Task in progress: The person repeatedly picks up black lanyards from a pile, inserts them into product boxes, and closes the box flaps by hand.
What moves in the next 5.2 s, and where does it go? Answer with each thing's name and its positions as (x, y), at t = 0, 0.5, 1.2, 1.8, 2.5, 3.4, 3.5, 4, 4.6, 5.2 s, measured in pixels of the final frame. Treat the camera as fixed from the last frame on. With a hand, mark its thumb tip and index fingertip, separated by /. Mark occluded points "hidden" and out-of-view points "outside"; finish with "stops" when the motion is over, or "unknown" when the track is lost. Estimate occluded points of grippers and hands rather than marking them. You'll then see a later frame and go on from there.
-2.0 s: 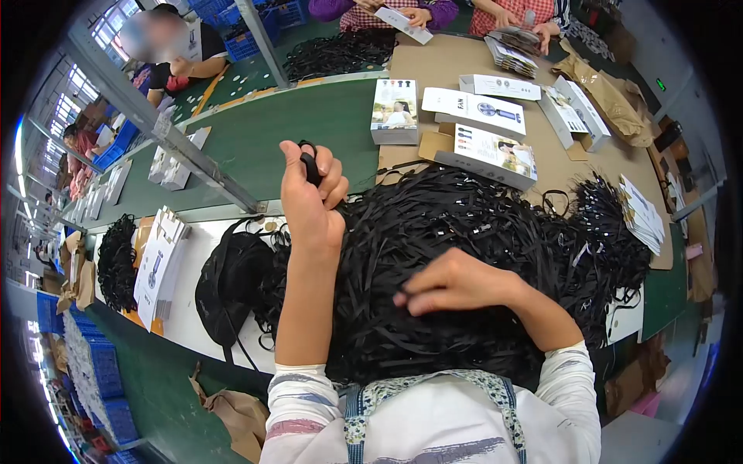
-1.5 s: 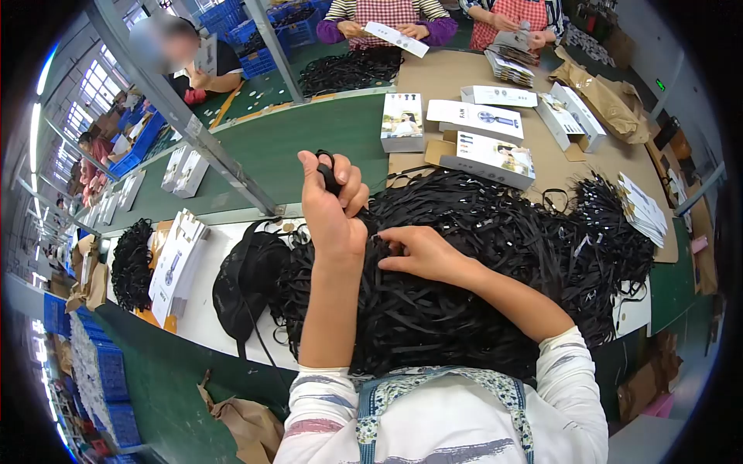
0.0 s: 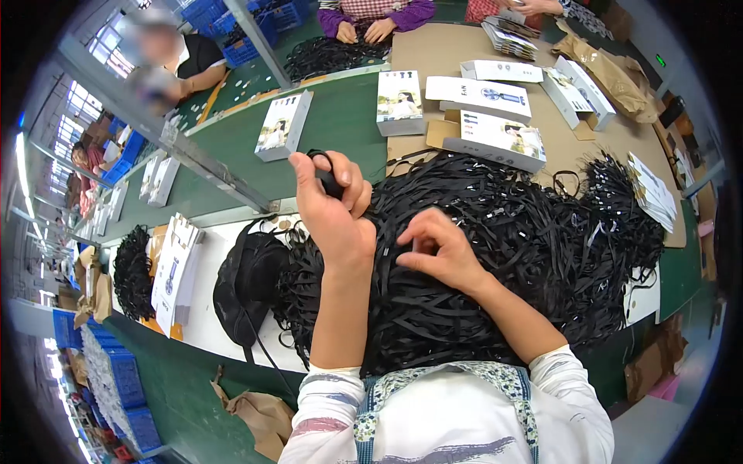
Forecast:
white fan product box: (497, 139) (497, 139) (497, 139) (492, 131) (466, 80) (309, 95) (215, 88) stops
black lanyard: (327, 177) (334, 168) (348, 147) (359, 107) (393, 98) hidden hidden hidden hidden hidden
left hand: (288, 156)/(326, 169) (296, 145)/(334, 158) (315, 120)/(346, 139) (333, 80)/(358, 97) (389, 102)/(375, 92) (277, 159)/(273, 162) (303, 163)/(298, 161) (370, 213)/(361, 211) (374, 154)/(435, 195) (381, 127)/(387, 149)
right hand: (400, 262)/(399, 238) (409, 234)/(406, 244) (454, 160)/(456, 149) (526, 167)/(513, 110) (489, 182)/(490, 113) (405, 176)/(406, 153) (408, 173)/(406, 155) (394, 159)/(395, 127) (417, 251)/(422, 238) (460, 121)/(464, 109)

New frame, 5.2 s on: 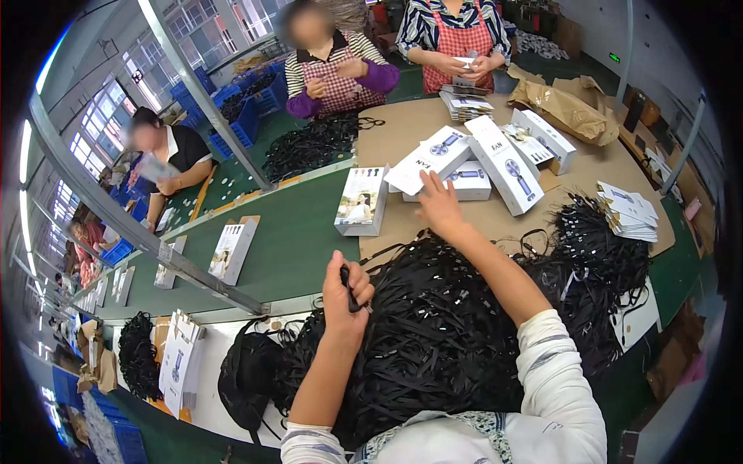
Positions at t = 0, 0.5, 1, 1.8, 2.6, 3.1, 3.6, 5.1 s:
white fan product box: (430, 160) (369, 254) (371, 238) (276, 240) (246, 258) stops
black lanyard: (349, 290) (318, 272) hidden hidden hidden hidden hidden hidden
black lanyard: hidden hidden hidden hidden hidden hidden (325, 304) (437, 149)
left hand: (336, 252)/(344, 270) (287, 228)/(295, 239) (351, 264)/(333, 243) (265, 249)/(267, 246) (352, 281)/(346, 281) (350, 298)/(341, 299) (318, 202)/(326, 214) (460, 232)/(423, 133)
right hand: (419, 215)/(421, 202) (393, 229)/(388, 228) (400, 200)/(394, 204) (407, 254)/(405, 241) (410, 255)/(407, 240) (408, 257)/(405, 243) (332, 388)/(335, 396) (444, 161)/(442, 167)

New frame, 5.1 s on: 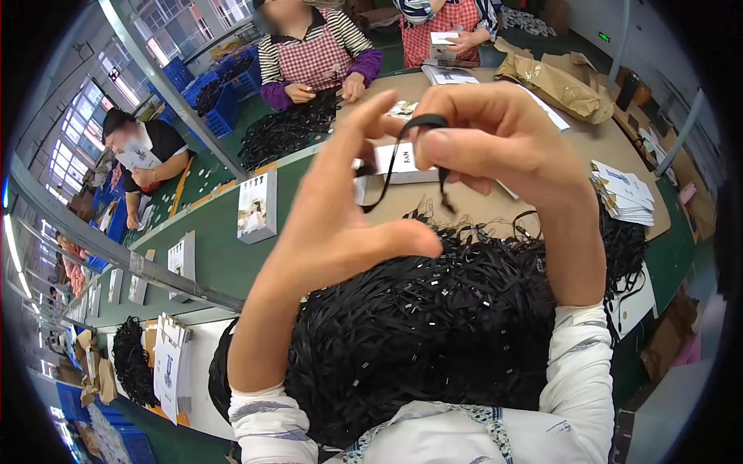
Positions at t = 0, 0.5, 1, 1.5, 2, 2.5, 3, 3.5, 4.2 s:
white fan product box: (489, 150) (489, 150) (471, 137) (400, 229) (347, 184) (252, 235) stops
black lanyard: (416, 133) (410, 215) (339, 210) (290, 178) hidden hidden hidden hidden hidden
black lanyard: hidden hidden hidden hidden hidden hidden hidden (336, 284) (372, 261)
left hand: (448, 247)/(397, 113) (377, 189)/(397, 209) (315, 182)/(332, 213) (255, 152)/(287, 192) (357, 243)/(341, 222) (252, 254)/(246, 258) (404, 305)/(408, 294) (326, 229)/(340, 238) (352, 251)/(358, 271)
right hand: (426, 150)/(423, 158) (444, 216)/(440, 216) (492, 177)/(501, 140) (460, 245)/(427, 205) (386, 207)/(372, 175) (390, 241)/(388, 227) (398, 234)/(393, 228) (372, 315)/(344, 313) (396, 264)/(415, 275)

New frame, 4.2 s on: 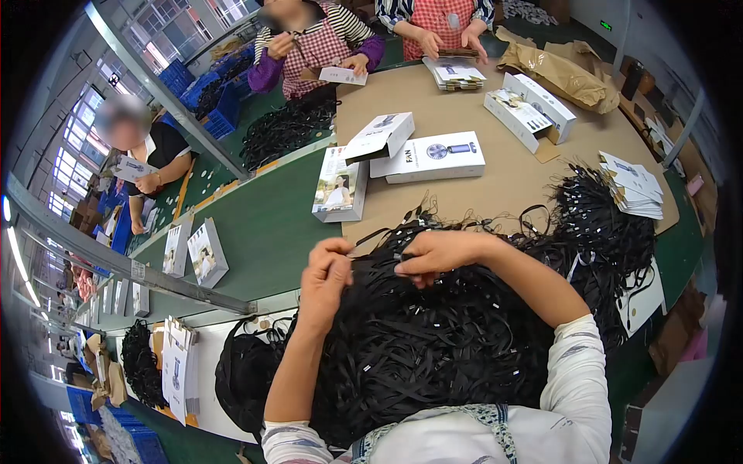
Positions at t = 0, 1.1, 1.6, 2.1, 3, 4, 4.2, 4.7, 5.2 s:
white fan product box: (380, 137) (341, 283) (329, 265) (269, 232) (193, 273) stops
black lanyard: (371, 264) (313, 255) hidden hidden hidden hidden hidden hidden hidden
black lanyard: hidden hidden hidden hidden hidden (299, 315) (297, 319) (292, 238) (376, 297)
left hand: (349, 255)/(357, 275) (331, 266)/(316, 257) (353, 309)/(335, 280) (264, 259)/(266, 260) (358, 283)/(349, 283) (248, 216)/(283, 213) (232, 195)/(261, 192) (259, 151)/(297, 146) (334, 268)/(391, 294)
right hand: (396, 266)/(417, 277) (362, 227)/(356, 230) (374, 192)/(364, 200) (407, 237)/(404, 222) (406, 240)/(403, 233) (335, 407)/(316, 383) (358, 416)/(297, 348) (386, 293)/(349, 254) (392, 278)/(392, 266)

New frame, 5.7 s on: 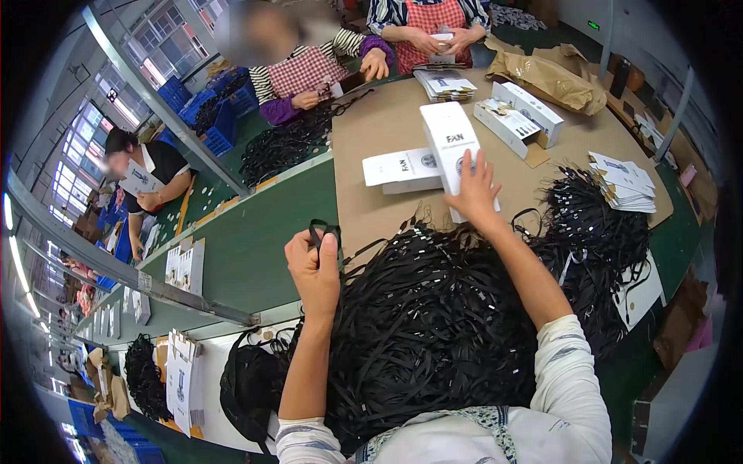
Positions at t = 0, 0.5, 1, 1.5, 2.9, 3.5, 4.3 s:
white fan product box: (457, 157) (403, 243) (388, 277) (351, 243) (149, 308) stops
black lanyard: (324, 237) (292, 233) (295, 240) (266, 221) hidden hidden hidden
left hand: (329, 237)/(330, 258) (255, 203)/(275, 208) (279, 195)/(285, 208) (366, 293)/(360, 274) (390, 329)/(385, 320) (352, 314)/(347, 315) (362, 291)/(411, 317)
right hand: (448, 201)/(470, 155) (453, 250)/(414, 235) (448, 269)/(401, 270) (402, 243)/(363, 248) (585, 321)/(528, 283) unknown

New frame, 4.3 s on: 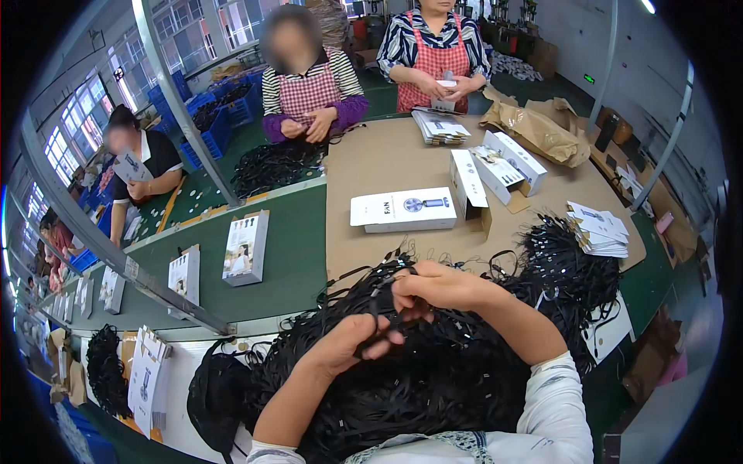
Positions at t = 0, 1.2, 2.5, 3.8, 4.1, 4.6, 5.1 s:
white fan product box: (469, 186) (405, 277) (253, 249) (205, 259) stops
black lanyard: (385, 316) (304, 328) hidden hidden hidden hidden hidden
black lanyard: hidden hidden hidden hidden (312, 356) (385, 278) (368, 277)
left hand: (360, 305)/(399, 334) (331, 315)/(313, 335) (242, 278)/(243, 279) (318, 306)/(313, 317) (295, 254)/(307, 260) (363, 284)/(360, 302) (353, 260)/(366, 274)
right hand: (398, 291)/(409, 310) (451, 234)/(454, 225) (395, 288)/(391, 279) (386, 290)/(382, 267) (316, 411)/(323, 417) (408, 258)/(417, 274) (448, 222)/(461, 201)

